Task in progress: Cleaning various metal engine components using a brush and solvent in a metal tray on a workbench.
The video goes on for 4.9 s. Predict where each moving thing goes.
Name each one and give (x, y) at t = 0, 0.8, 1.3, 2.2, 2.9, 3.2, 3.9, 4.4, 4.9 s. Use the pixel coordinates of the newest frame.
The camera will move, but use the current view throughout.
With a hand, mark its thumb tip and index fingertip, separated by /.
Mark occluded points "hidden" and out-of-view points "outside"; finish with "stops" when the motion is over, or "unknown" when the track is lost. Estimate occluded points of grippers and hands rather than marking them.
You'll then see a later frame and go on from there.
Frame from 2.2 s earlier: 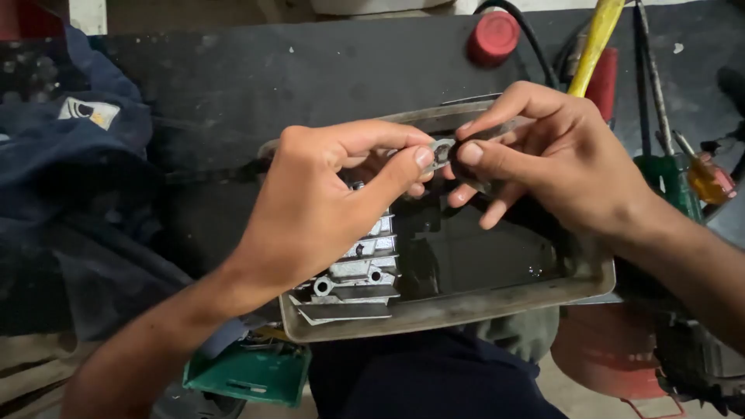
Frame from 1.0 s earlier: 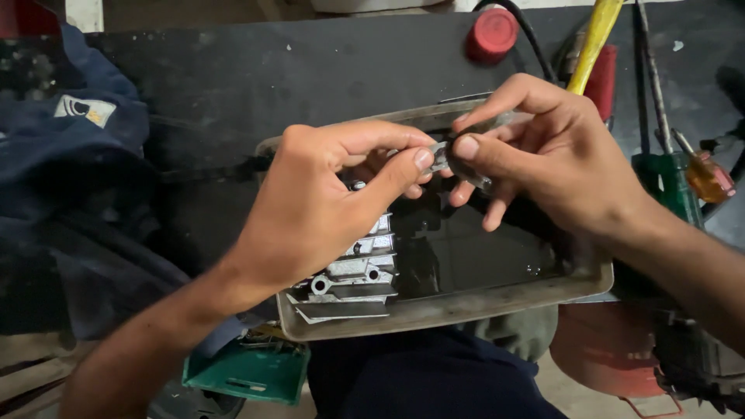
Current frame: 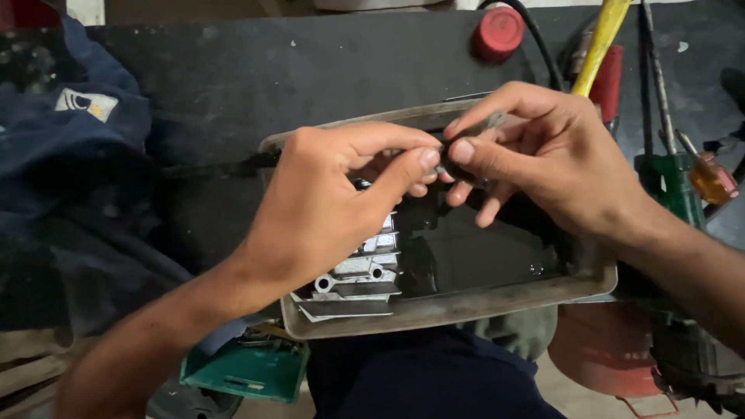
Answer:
curved horseshoe-shaped metal strip: (453, 163) (455, 148) (454, 158) (556, 85) (447, 210) (453, 216) (427, 210) (436, 195) (449, 175)
left hand: (434, 156)/(443, 148) (441, 165)/(449, 163) (435, 153)/(446, 153) (484, 244)/(467, 239) (430, 217)/(428, 191) (405, 214)/(409, 195) (404, 210)/(406, 193) (415, 207)/(420, 196) (468, 201)/(449, 196)
right hand: (459, 154)/(450, 139) (450, 166)/(449, 150) (469, 156)/(463, 147) (535, 88)/(539, 82) (465, 214)/(458, 199) (469, 225)/(461, 211) (487, 200)/(458, 190) (496, 186)/(475, 188) (477, 201)/(487, 183)

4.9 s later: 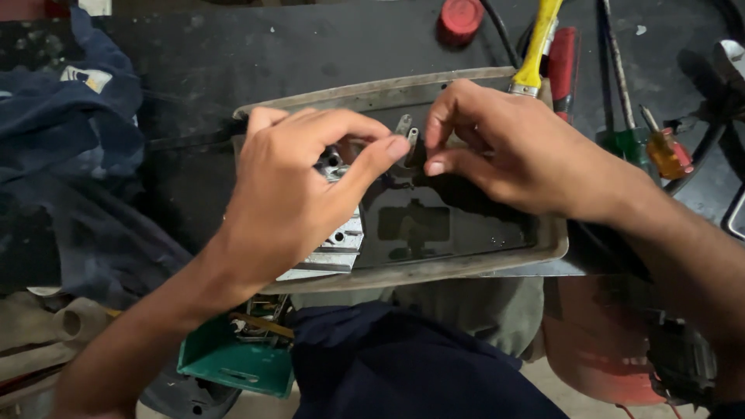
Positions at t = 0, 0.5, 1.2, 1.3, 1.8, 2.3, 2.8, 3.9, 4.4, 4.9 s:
flat oblong metal reed strip: hidden hidden hidden hidden hidden (434, 239) (428, 173) (433, 134) (429, 110) (402, 97)
curved horseshoe-shaped metal strip: (399, 140) (406, 130) (407, 125) (414, 101) (451, 38) (450, 37) (456, 28) (450, 91) (466, 65) (459, 69)
left hand: (403, 153)/(392, 153) (413, 159)/(408, 114) (383, 125)/(409, 116) (382, 121)/(400, 101) (421, 230)/(404, 222) (410, 244)/(399, 219) (411, 190)/(421, 169) (410, 110)/(412, 123) (411, 108)/(407, 110) (387, 99)/(407, 83)
right hand: (427, 165)/(433, 146) (437, 144)/(450, 121) (438, 146)/(448, 111) (453, 128)/(455, 75) (474, 69)/(494, 10) (473, 64)/(494, 30) (470, 63)/(465, 41) (454, 142)/(450, 116) (458, 100)/(458, 84) (457, 95)/(461, 92)

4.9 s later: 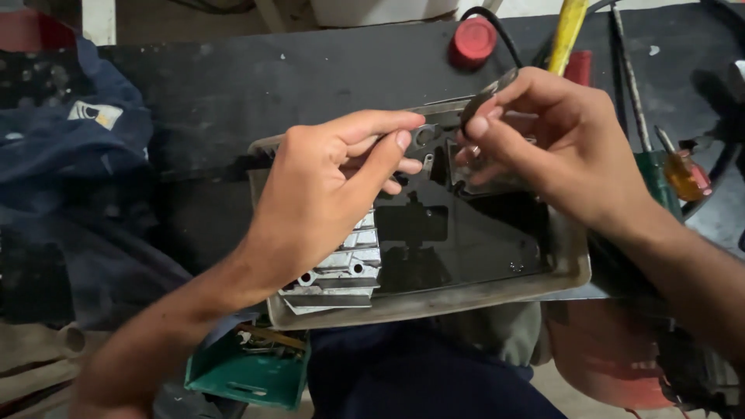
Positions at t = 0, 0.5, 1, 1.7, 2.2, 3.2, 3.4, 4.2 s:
flat oblong metal reed strip: (419, 136) (421, 138) (431, 151) (429, 157) (424, 161) (420, 154) (421, 155) (418, 141)
curved horseshoe-shaped metal strip: (475, 105) (457, 119) (452, 127) (444, 135) (441, 139) (438, 135) (437, 138) (439, 123)
left hand: (405, 141)/(423, 121) (408, 141)/(423, 119) (418, 155)/(436, 131) (419, 155)/(436, 134) (420, 151)/(435, 134) (417, 140)/(436, 129) (417, 141)/(436, 130) (407, 134)/(426, 120)
right hand: (474, 132)/(477, 127) (462, 141)/(471, 131) (455, 148)/(454, 129) (447, 156)/(446, 132) (442, 162)/(442, 140) (437, 160)/(448, 138) (438, 163)/(446, 136) (451, 148)/(465, 108)

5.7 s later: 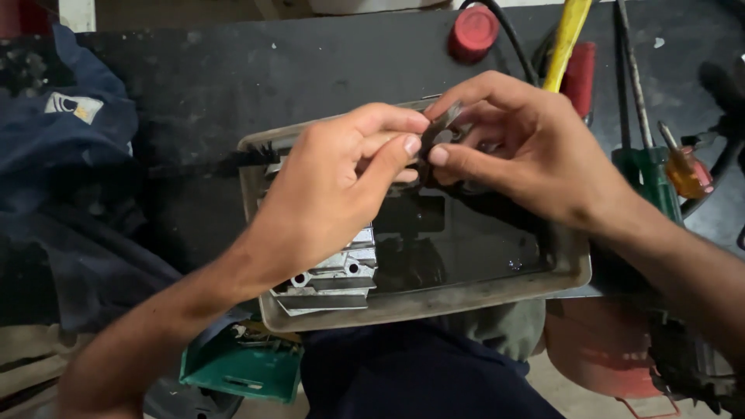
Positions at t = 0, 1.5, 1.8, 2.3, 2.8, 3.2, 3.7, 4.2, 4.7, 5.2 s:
flat oblong metal reed strip: (417, 149) (439, 233) hidden hidden hidden (488, 173) (469, 165) (460, 164) hidden hidden
curved horseshoe-shaped metal strip: (432, 134) (607, 208) (607, 208) (607, 208) (607, 208) (607, 208) hidden hidden hidden hidden
yellow-handled paintbrush: (563, 49) (563, 49) (563, 49) (554, 66) (579, 68) (592, 75) (567, 101) (537, 131) (534, 158) (519, 162)
left hand: (416, 142)/(434, 124) (433, 192)/(422, 195) (384, 226)/(402, 242) (383, 219)/(409, 235) (398, 212)/(409, 226) (442, 155)/(439, 168) (440, 205)/(451, 169) (416, 218)/(444, 175) (410, 222)/(425, 205) (409, 220)/(422, 203)
right hand: (432, 164)/(426, 121) (643, 207)/(605, 183) (610, 161)/(600, 133) (515, 136)/(592, 25) (540, 121)/(581, 44) (551, 119)/(570, 99) (504, 163)/(506, 137) (525, 161)/(491, 163) (529, 164)/(475, 168) (507, 164)/(473, 165)

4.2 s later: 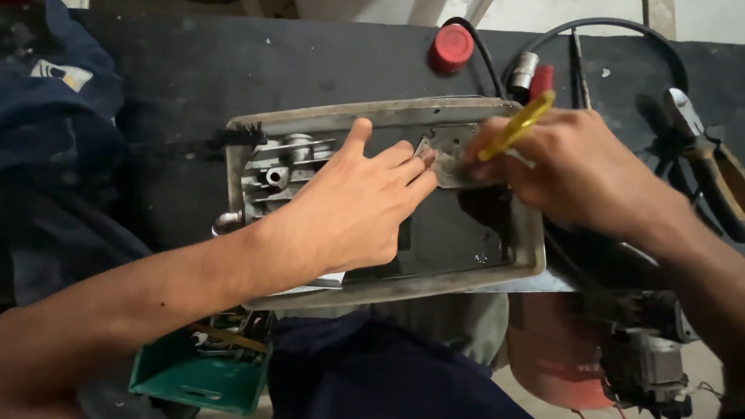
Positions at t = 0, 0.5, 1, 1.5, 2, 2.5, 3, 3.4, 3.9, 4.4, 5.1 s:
yellow-handled paintbrush: (506, 136) (502, 161) (490, 164) (529, 202) (537, 171) (532, 171) (537, 160) (540, 144) (537, 149) stops
left hand: (396, 207)/(423, 169) (390, 211)/(404, 196) (388, 209)/(401, 195) (392, 212)/(412, 181) (400, 208)/(400, 190) (409, 200)/(398, 196) (412, 201)/(402, 195) (417, 204)/(408, 193) (408, 201)/(405, 192) (408, 203)/(405, 194) (412, 207)/(404, 197)
right hand: (495, 159)/(466, 159) (499, 162)/(452, 162) (480, 162)/(450, 159) (470, 212)/(476, 202) (477, 156)/(467, 164) (493, 168)/(462, 173) (508, 151)/(458, 149) (487, 144)/(484, 151) (503, 137)/(474, 167) (504, 131)/(470, 173) (493, 151)/(478, 161)

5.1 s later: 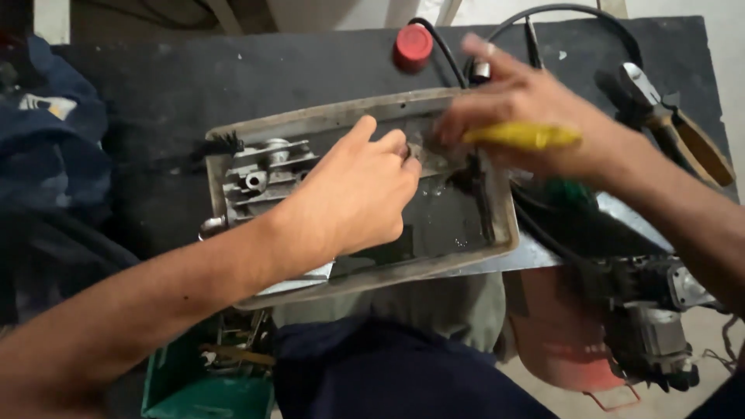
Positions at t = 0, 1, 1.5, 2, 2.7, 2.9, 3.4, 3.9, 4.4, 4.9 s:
yellow-handled paintbrush: (503, 135) (499, 116) (555, 114) (547, 129) (545, 126) stops
left hand: (391, 198)/(383, 190) (391, 194)/(395, 173) (406, 169)/(399, 154) (408, 150)/(384, 159) (395, 217)/(380, 204) (395, 220)/(380, 206) (381, 218)/(380, 209) (372, 215)/(373, 198) (382, 213)/(382, 215) (411, 175)/(392, 193)
right hand: (458, 137)/(444, 147) (472, 180)/(458, 165) (467, 124)/(476, 115) (471, 132)/(471, 128) stops

